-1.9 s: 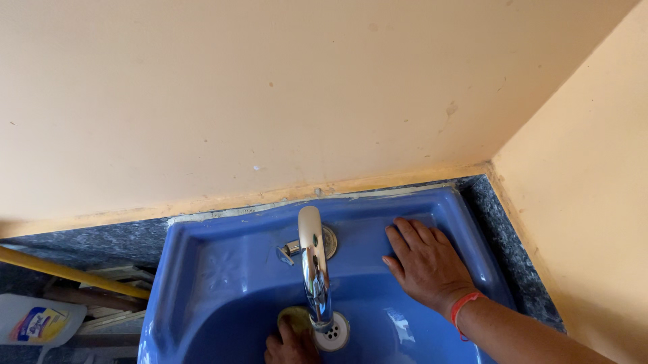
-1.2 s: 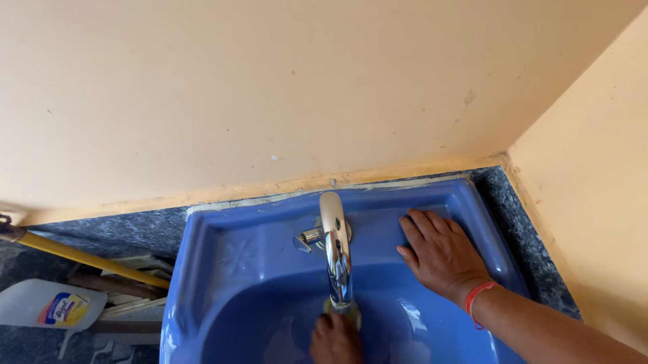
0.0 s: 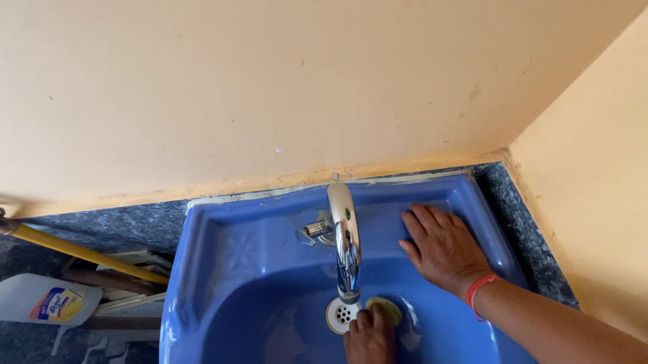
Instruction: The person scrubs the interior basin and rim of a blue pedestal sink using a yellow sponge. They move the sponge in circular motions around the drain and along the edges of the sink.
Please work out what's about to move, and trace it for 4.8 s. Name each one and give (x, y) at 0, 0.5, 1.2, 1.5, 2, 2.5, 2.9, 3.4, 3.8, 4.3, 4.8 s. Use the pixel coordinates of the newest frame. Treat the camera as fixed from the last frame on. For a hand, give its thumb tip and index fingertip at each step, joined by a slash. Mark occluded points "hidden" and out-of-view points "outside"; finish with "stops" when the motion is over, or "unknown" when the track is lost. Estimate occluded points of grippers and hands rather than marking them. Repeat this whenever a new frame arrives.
yellow scrubbing sponge: (382, 316) (378, 315) (416, 322) (419, 321) (442, 339) outside (439, 344) outside outside (427, 361) outside
left hand: (386, 320)/(368, 299) (388, 314)/(370, 295) (421, 328)/(399, 302) (429, 319)/(403, 299) (440, 338)/(421, 307) outside/(363, 356) outside outside outside outside outside
right hand: (403, 243)/(409, 214) (403, 243)/(407, 213) (402, 244)/(408, 215) (403, 243)/(408, 214) (402, 252)/(400, 224) outside outside outside outside outside outside

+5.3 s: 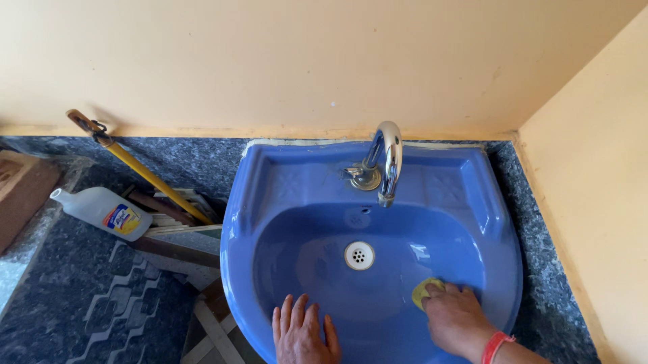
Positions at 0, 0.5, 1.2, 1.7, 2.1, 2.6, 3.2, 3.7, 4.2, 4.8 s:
yellow scrubbing sponge: (431, 296) (412, 304) (395, 317) (410, 305) (393, 315) (415, 294) (424, 267) (419, 264) (417, 268) (386, 319)
right hand: (437, 322)/(428, 307) (420, 331)/(407, 313) (401, 337)/(387, 318) (424, 328)/(406, 310) (405, 332)/(384, 316) (429, 317)/(409, 303) (432, 295)/(416, 278) (432, 290)/(413, 272) (433, 295)/(419, 288) (399, 332)/(386, 317)

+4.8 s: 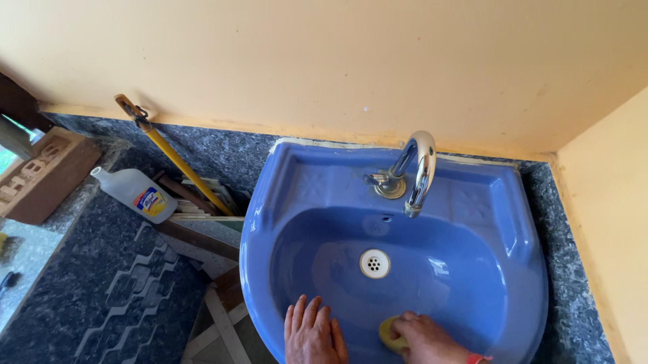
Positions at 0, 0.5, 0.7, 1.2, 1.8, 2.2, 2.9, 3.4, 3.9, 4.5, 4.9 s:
yellow scrubbing sponge: (398, 334) (389, 340) (439, 308) (431, 322) (411, 348) (281, 333) (227, 281) (218, 267) (228, 252) (229, 221) (234, 196)
left hand: (331, 319)/(325, 306) (331, 317)/(324, 304) (330, 319)/(324, 305) (331, 317)/(325, 303) (339, 325)/(329, 305) (252, 315)/(239, 287) (224, 302)/(217, 278) (223, 285)/(216, 263) (233, 267)/(227, 250) (232, 241)/(230, 224) (225, 210)/(233, 197)
right hand: (410, 349)/(397, 332) (399, 357)/(390, 338) (453, 323)/(432, 310) (438, 336)/(426, 318) outside/(408, 349) (281, 360)/(283, 338) (227, 320)/(223, 294) (210, 307)/(206, 271) (224, 290)/(220, 255) (209, 252)/(207, 218) (215, 223)/(218, 194)

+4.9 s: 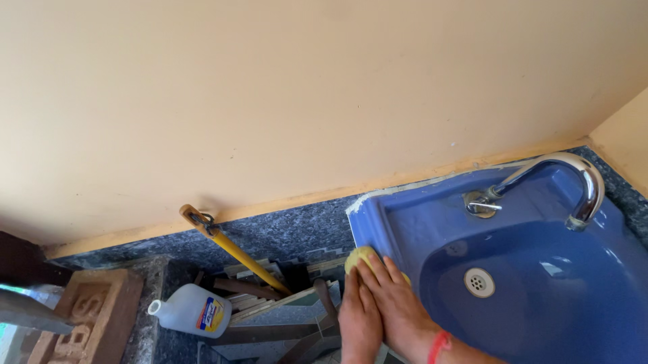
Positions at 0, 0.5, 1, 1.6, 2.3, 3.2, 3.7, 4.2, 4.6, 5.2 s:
yellow scrubbing sponge: (367, 267) (367, 265) (382, 304) (401, 332) outside outside outside outside outside outside
left hand: (363, 285)/(354, 268) (364, 288)/(353, 270) (384, 318)/(363, 295) (409, 356)/(380, 327) outside outside/(616, 361) outside outside outside outside/(640, 256)
right hand: (369, 305)/(355, 272) (371, 301)/(356, 271) (386, 335)/(377, 305) outside/(402, 341) outside outside outside outside outside (646, 260)/outside

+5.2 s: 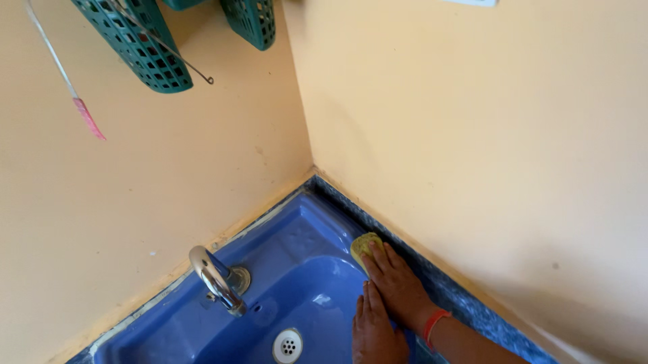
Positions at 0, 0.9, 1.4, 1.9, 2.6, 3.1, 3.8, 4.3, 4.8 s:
yellow scrubbing sponge: (370, 253) (379, 266) (364, 266) (355, 265) (369, 353) (364, 345) outside outside outside
left hand: (396, 324)/(365, 278) (404, 328)/(369, 291) (390, 322)/(374, 303) (395, 346)/(371, 327) (388, 363)/(358, 341) outside/(346, 341) outside outside outside
right hand: (371, 280)/(364, 251) (385, 285)/(368, 260) (381, 293)/(359, 272) (374, 293)/(352, 273) (384, 355)/(379, 357) (378, 348)/(370, 346) outside outside outside

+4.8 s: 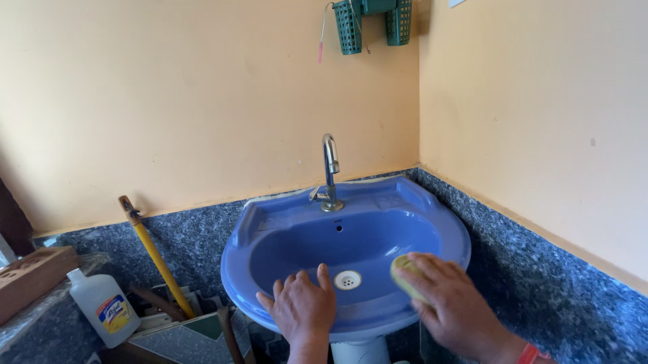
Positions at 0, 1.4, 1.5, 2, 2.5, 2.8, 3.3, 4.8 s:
yellow scrubbing sponge: (412, 277) (394, 282) (445, 251) (451, 249) (462, 256) (441, 260) (465, 238) (398, 287)
left hand: (321, 270)/(308, 287) (311, 281)/(308, 287) (312, 282)/(307, 285) (312, 277)/(308, 285) stops
right hand: (418, 299)/(405, 262) (398, 303)/(383, 272) (439, 270)/(432, 244) (439, 267)/(436, 240) (442, 276)/(447, 246) (438, 278)/(431, 250) (456, 259)/(451, 233) (416, 300)/(398, 273)

